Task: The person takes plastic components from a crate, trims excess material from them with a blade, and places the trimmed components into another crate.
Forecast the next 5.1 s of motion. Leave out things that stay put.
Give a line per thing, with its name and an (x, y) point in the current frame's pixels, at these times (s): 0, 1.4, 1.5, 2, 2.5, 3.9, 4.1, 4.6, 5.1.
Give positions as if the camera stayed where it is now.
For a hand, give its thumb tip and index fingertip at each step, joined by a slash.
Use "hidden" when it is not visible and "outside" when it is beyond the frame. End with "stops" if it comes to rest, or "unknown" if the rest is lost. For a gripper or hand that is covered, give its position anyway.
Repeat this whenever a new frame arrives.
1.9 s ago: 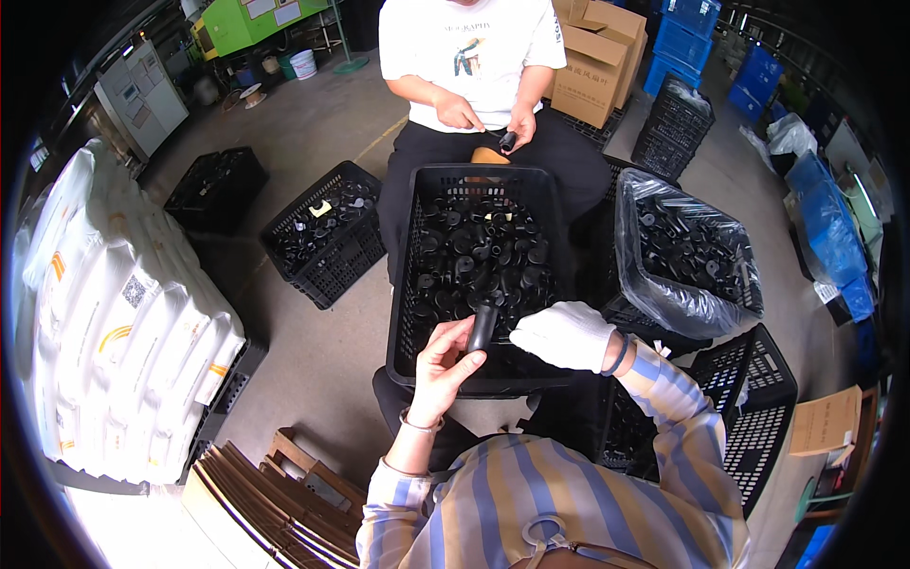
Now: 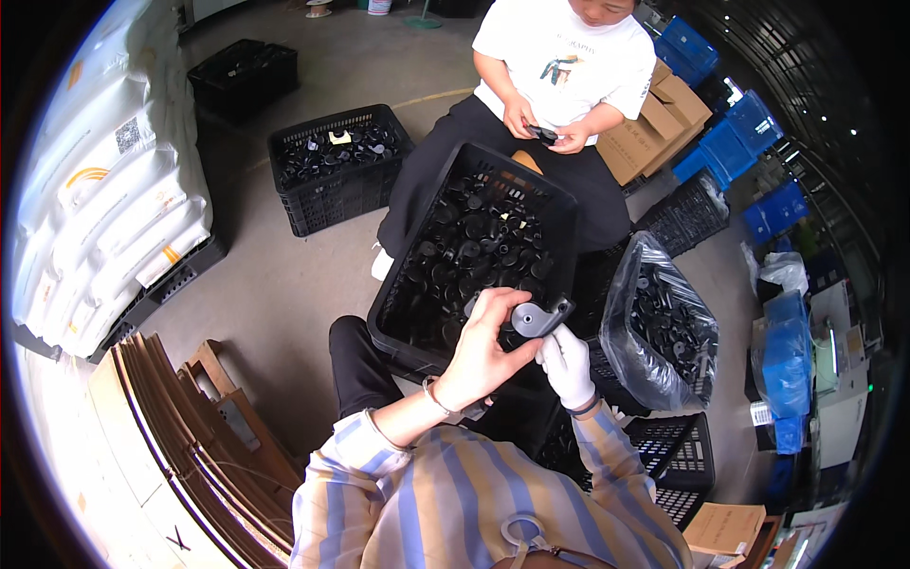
black plastic caster-shaped component: (537, 319) (513, 352) (512, 354) (510, 377) (481, 348) (476, 327) (477, 327) (483, 336) (492, 362)
small trimming blade with dark handle: hidden (534, 348) (532, 349) (537, 369) (525, 329) (499, 352) (498, 351) (499, 354) (505, 342)
left hand: (536, 342)/(527, 292) (520, 390)/(504, 321) (517, 391)/(502, 321) (502, 417)/(516, 344) (445, 319)/(500, 352) (463, 337)/(482, 333) (464, 341)/(482, 333) (486, 365)/(485, 323) (490, 386)/(503, 337)
right hand: (544, 335)/(538, 334) (540, 359)/(545, 342) (540, 359)/(544, 345) (542, 363)/(539, 388) (519, 346)/(507, 327) (518, 367)/(522, 344) (514, 366)/(520, 343) (519, 365)/(513, 354) (512, 358)/(508, 378)

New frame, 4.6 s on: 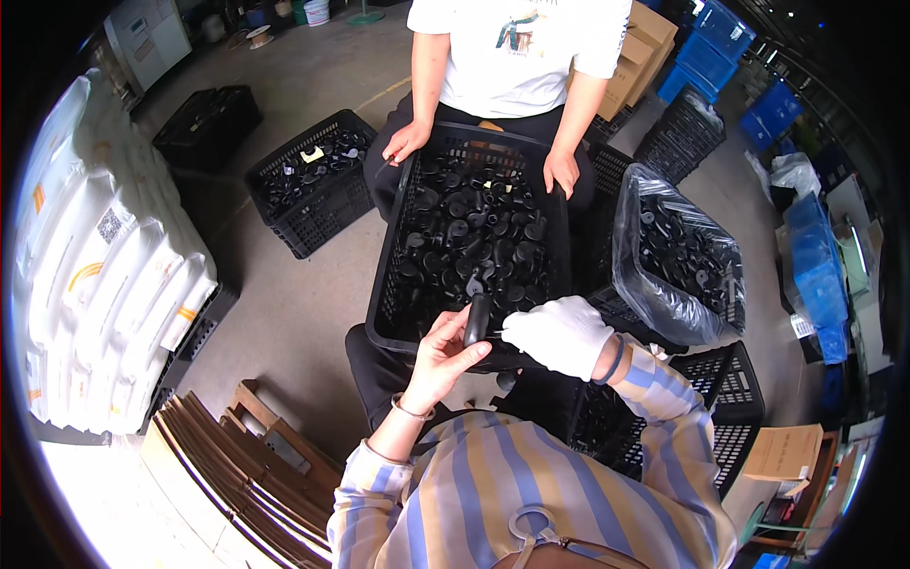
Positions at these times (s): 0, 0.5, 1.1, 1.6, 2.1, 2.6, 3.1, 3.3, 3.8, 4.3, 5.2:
black plastic caster-shaped component: (478, 319) (492, 343) (475, 340) (482, 318) (482, 324) (484, 327) (480, 332) (477, 343) (462, 326) (464, 330) (474, 329)
small trimming blade with dark handle: (498, 333) (501, 320) (505, 304) (523, 292) (522, 297) (522, 297) (511, 315) (507, 322) (496, 340) (491, 344) (499, 333)
left hand: (487, 347)/(478, 304) (497, 367)/(495, 317) (451, 325)/(476, 326) (476, 342)/(475, 318) (479, 346)/(479, 342) (461, 331)/(473, 306) (444, 328)/(471, 318) (443, 323)/(477, 318) (444, 336)/(458, 307) (461, 355)/(458, 314) (452, 335)/(465, 318)
right hand: (521, 340)/(512, 329) (513, 333)/(515, 354) (488, 327)/(480, 318) (501, 306)/(489, 297) (500, 310)/(490, 302) (502, 311)/(491, 303) (511, 332)/(511, 309) (507, 332)/(501, 312) (511, 351)/(516, 339) (514, 362)/(509, 345) (514, 357)/(508, 335)

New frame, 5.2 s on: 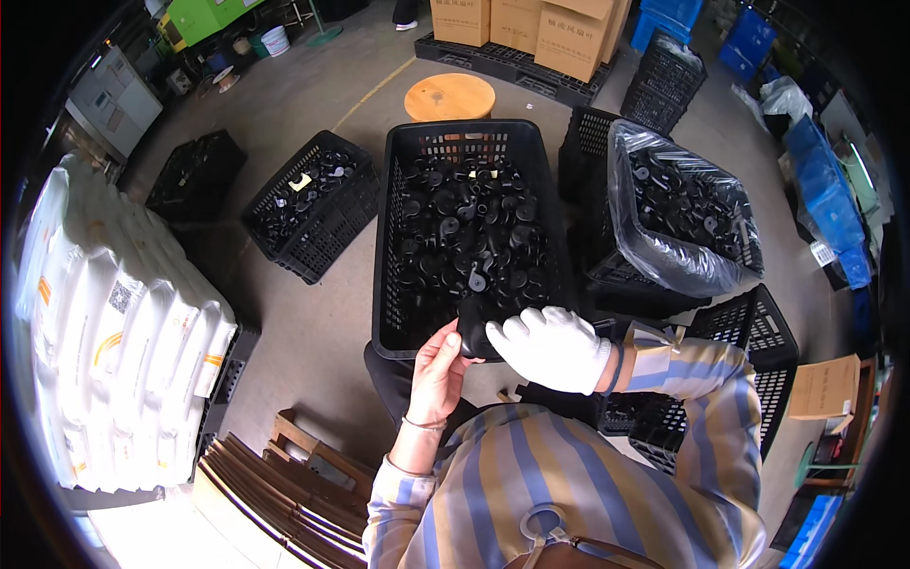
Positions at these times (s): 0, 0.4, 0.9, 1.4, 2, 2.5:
black plastic caster-shaped component: (473, 327) (464, 339) (481, 319) (477, 322) (483, 322) (500, 326)
small trimming blade with dark handle: (495, 328) (497, 322) (516, 288) (514, 291) (533, 309) (534, 311)
left hand: (452, 338)/(463, 318) (432, 331)/(464, 325) (453, 342)/(455, 327) (477, 345)/(476, 341) (481, 343)/(459, 308) (483, 344)/(478, 320)
right hand: (517, 349)/(506, 329) (524, 327)/(506, 299) (495, 309)/(495, 308) (496, 308)/(490, 304) (514, 326)/(503, 302) (523, 328)/(514, 309)

